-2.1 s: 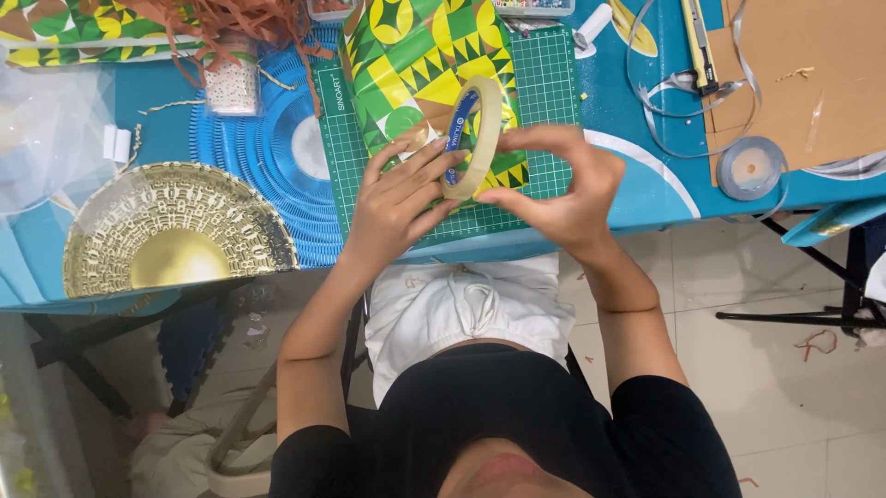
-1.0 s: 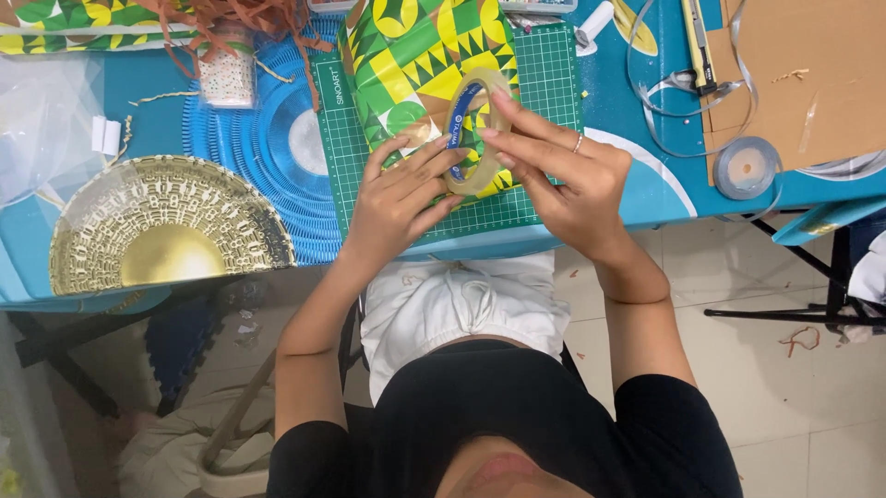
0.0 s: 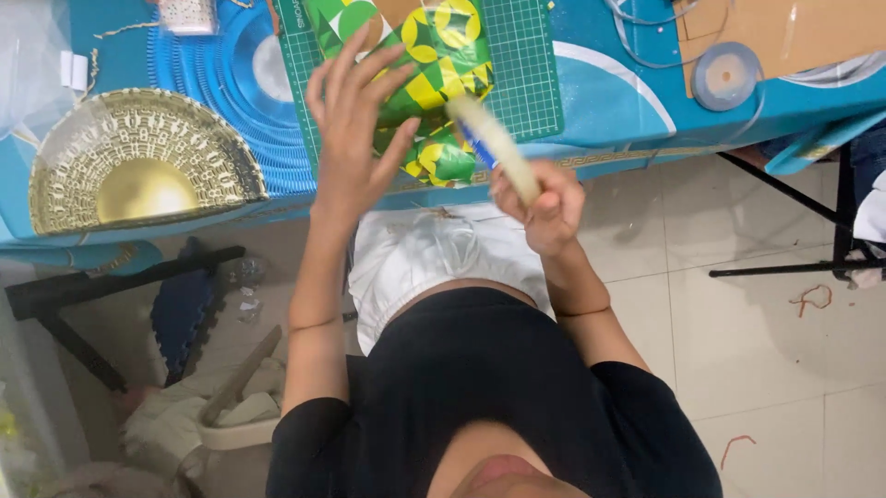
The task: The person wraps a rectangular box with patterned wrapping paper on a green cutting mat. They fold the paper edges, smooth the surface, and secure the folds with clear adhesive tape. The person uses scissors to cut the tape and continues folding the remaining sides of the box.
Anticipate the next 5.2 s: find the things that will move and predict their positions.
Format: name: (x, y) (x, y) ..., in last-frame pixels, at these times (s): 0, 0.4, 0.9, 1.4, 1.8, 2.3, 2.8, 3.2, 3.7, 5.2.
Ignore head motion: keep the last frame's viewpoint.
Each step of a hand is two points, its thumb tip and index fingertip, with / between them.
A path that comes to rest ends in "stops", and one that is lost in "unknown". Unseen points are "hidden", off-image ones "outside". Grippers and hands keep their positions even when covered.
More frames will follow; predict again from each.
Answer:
roll of clear tape with blue core: (493, 149) (455, 220) (465, 238) (458, 226) (456, 229) (434, 228) (438, 197) (418, 113) (399, 140) (400, 188)
left hand: (424, 112)/(415, 69) (456, 263)/(433, 184) (408, 210)/(447, 214) (415, 205)/(442, 181) (492, 281)/(469, 200) (400, 251)/(408, 177) (417, 209)/(426, 186) (401, 160)/(410, 129) (350, 159)/(380, 147) (352, 194)/(370, 197)
right hand: (562, 200)/(501, 191) (500, 254)/(463, 240) (501, 288)/(453, 253) (483, 274)/(456, 233) (518, 220)/(440, 215) (445, 288)/(449, 262) (475, 183)/(438, 180) (435, 106)/(433, 55) (418, 138)/(425, 108) (428, 196)/(438, 202)

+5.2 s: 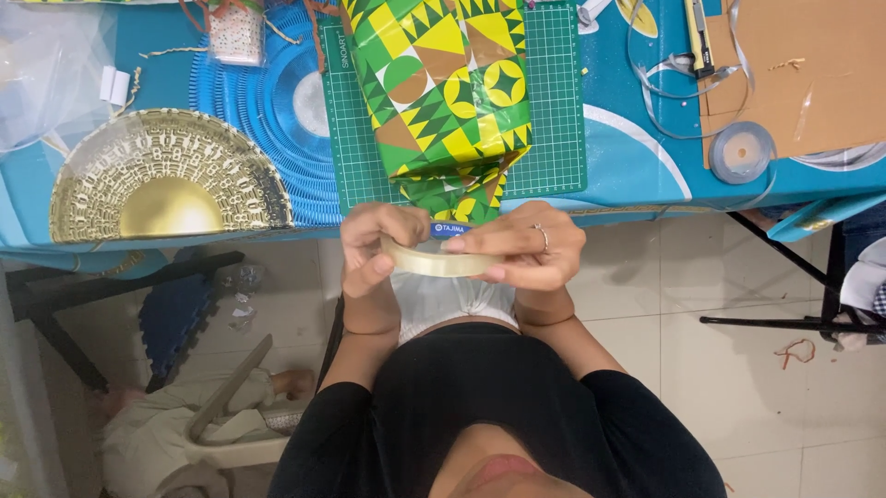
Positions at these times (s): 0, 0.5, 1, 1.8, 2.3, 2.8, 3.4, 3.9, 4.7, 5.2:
roll of clear tape with blue core: (442, 252) (445, 255) (478, 237) (467, 232) (469, 231) (464, 231) (468, 232) (473, 233) (498, 228) (486, 222)
left hand: (391, 254)/(408, 255) (398, 264)/(415, 259) (432, 291)/(475, 250) (445, 267)/(465, 292) (441, 274)/(466, 291) (449, 272)/(454, 288) (439, 263)/(452, 287) (436, 255)/(456, 291) (437, 242)/(415, 189) (447, 241)/(455, 248)
right hand: (471, 264)/(483, 273) (482, 269)/(479, 280) (514, 207)/(484, 160) (489, 210)/(469, 193) (493, 206)/(470, 187) (487, 213)/(466, 197) (488, 210)/(471, 194) (494, 214)/(474, 197) (535, 189)/(496, 173) (520, 185)/(486, 167)

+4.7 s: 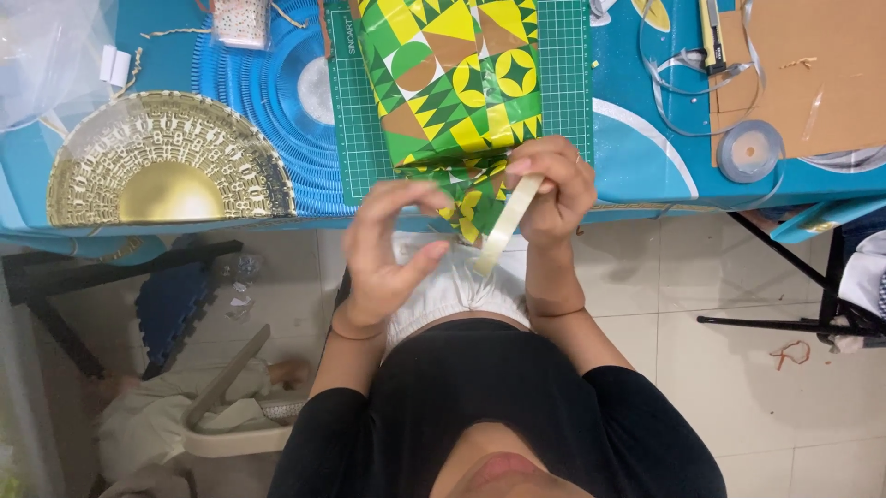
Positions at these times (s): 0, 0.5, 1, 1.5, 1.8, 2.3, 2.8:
roll of clear tape with blue core: (508, 224) (498, 217) (502, 211) (508, 211) (516, 205) (515, 213) (529, 192)
left hand: (448, 236)/(427, 182) (459, 236)/(467, 243) (454, 222)/(470, 227) (472, 217)/(475, 227) (475, 239)/(470, 228) (479, 251)/(479, 243) (452, 265)/(453, 258)
right hand: (548, 185)/(508, 168) (533, 181)/(497, 162) (538, 181)/(507, 160) (540, 191)/(515, 168) (557, 185)/(532, 161) (552, 193)/(522, 166) (571, 160)/(546, 133)

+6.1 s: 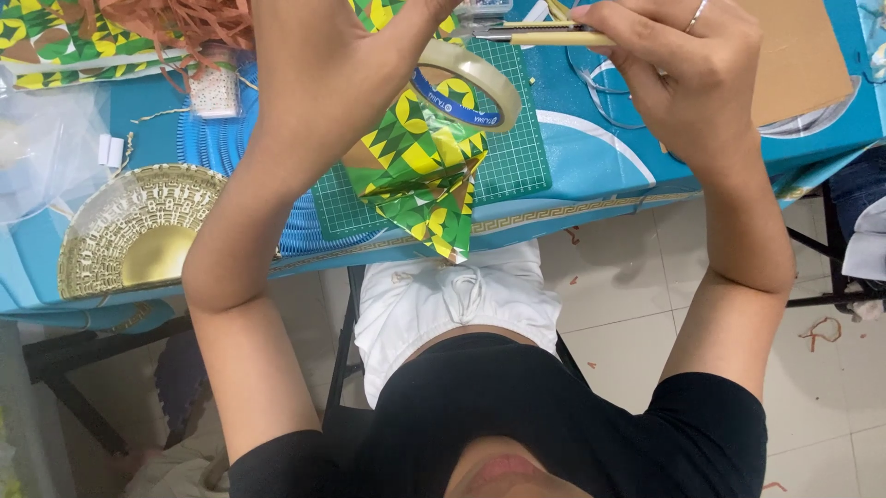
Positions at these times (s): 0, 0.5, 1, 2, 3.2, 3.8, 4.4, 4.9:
roll of clear tape with blue core: hidden hidden (448, 128) (403, 217) (410, 277) (471, 261) (434, 218) (511, 189)
yellow utility knife: (561, 35) (546, 41) (535, 77) (502, 189) (523, 221) outside (612, 76) (612, 76)
right hand: (604, 18)/(588, 22) (595, 18)/(573, 19) (578, 50)/(556, 59) (577, 156)/(525, 160) (569, 228)/(561, 204) (786, 32)/outside (563, 161)/(533, 123) (517, 219)/(512, 207)

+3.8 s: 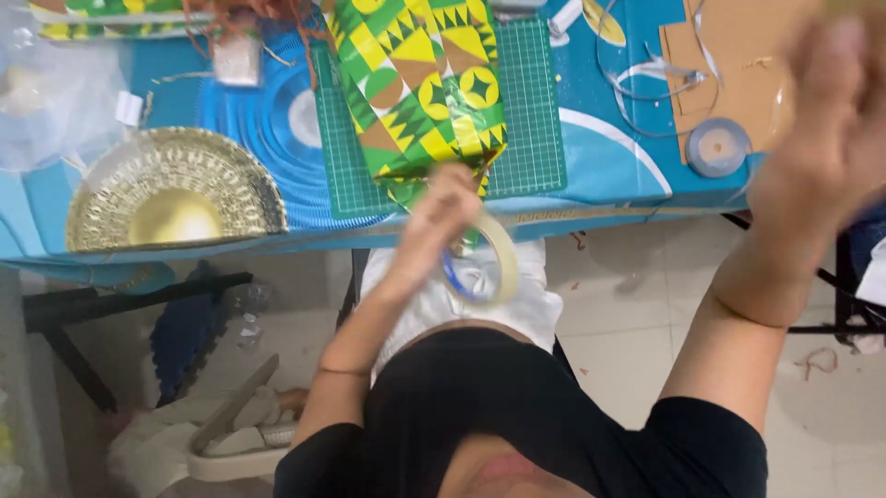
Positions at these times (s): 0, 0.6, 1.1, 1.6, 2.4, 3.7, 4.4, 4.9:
roll of clear tape with blue core: (479, 259) (449, 211) (527, 192) (513, 224) (604, 111) stops
box in green and yellow patterned wrapping paper: (417, 75) (417, 75) (417, 75) (417, 75) (417, 75) (413, 54) (404, 45) (417, 42)
yellow utility knife: (847, 11) (641, 89) stops
left hand: (473, 205)/(475, 209) (423, 168)/(426, 178) (362, 151)/(367, 160) (488, 221)/(487, 204) (393, 209)/(392, 215) (436, 143)/(468, 122) (429, 141)/(467, 119) (431, 133)/(430, 143)
right hand: (824, 62)/(828, 20) (584, 168)/(556, 128) (530, 222)/(526, 210) (520, 244)/(512, 242) (546, 173)/(548, 181) (459, 147)/(492, 143) (457, 192)/(438, 169) (454, 162)/(454, 162)

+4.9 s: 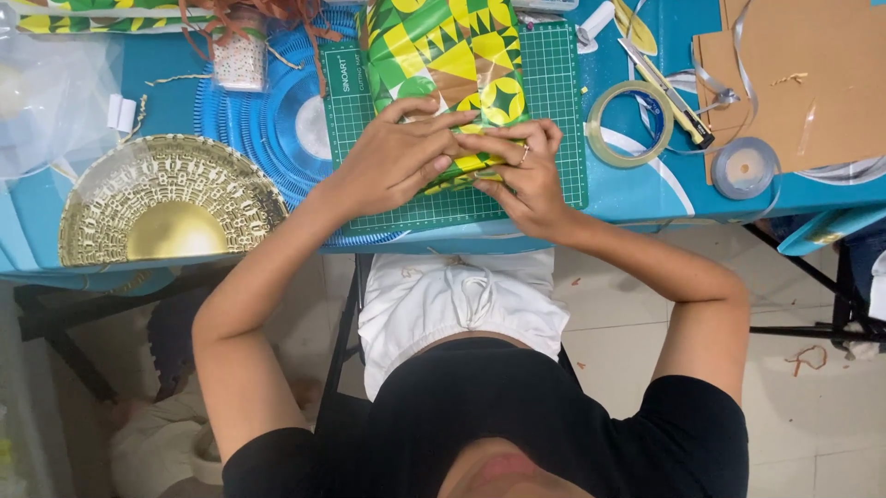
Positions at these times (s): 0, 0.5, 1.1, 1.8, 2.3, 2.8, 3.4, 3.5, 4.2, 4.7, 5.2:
box in green and yellow patterned wrapping paper: (446, 75) (451, 79) (442, 81) (437, 95) (442, 86) (443, 75) (450, 74) stops
left hand: (451, 159)/(448, 164) (413, 143)/(424, 157) (403, 143)/(421, 158) (412, 168)/(441, 168) (417, 152)/(440, 160) (456, 157)/(456, 157) (451, 143)/(430, 169) (452, 142)/(431, 167) (466, 129)/(429, 157) (453, 126)/(396, 113) (446, 125)/(389, 109)
right hand: (472, 182)/(470, 179) (464, 186)/(474, 182) (466, 164)/(471, 165) (458, 143)/(501, 123) (470, 155)/(460, 150) (481, 148)/(490, 145) (475, 131)/(494, 131) (476, 131)/(495, 130) (481, 129)/(499, 123) (490, 135)/(530, 63) (480, 127)/(513, 68)

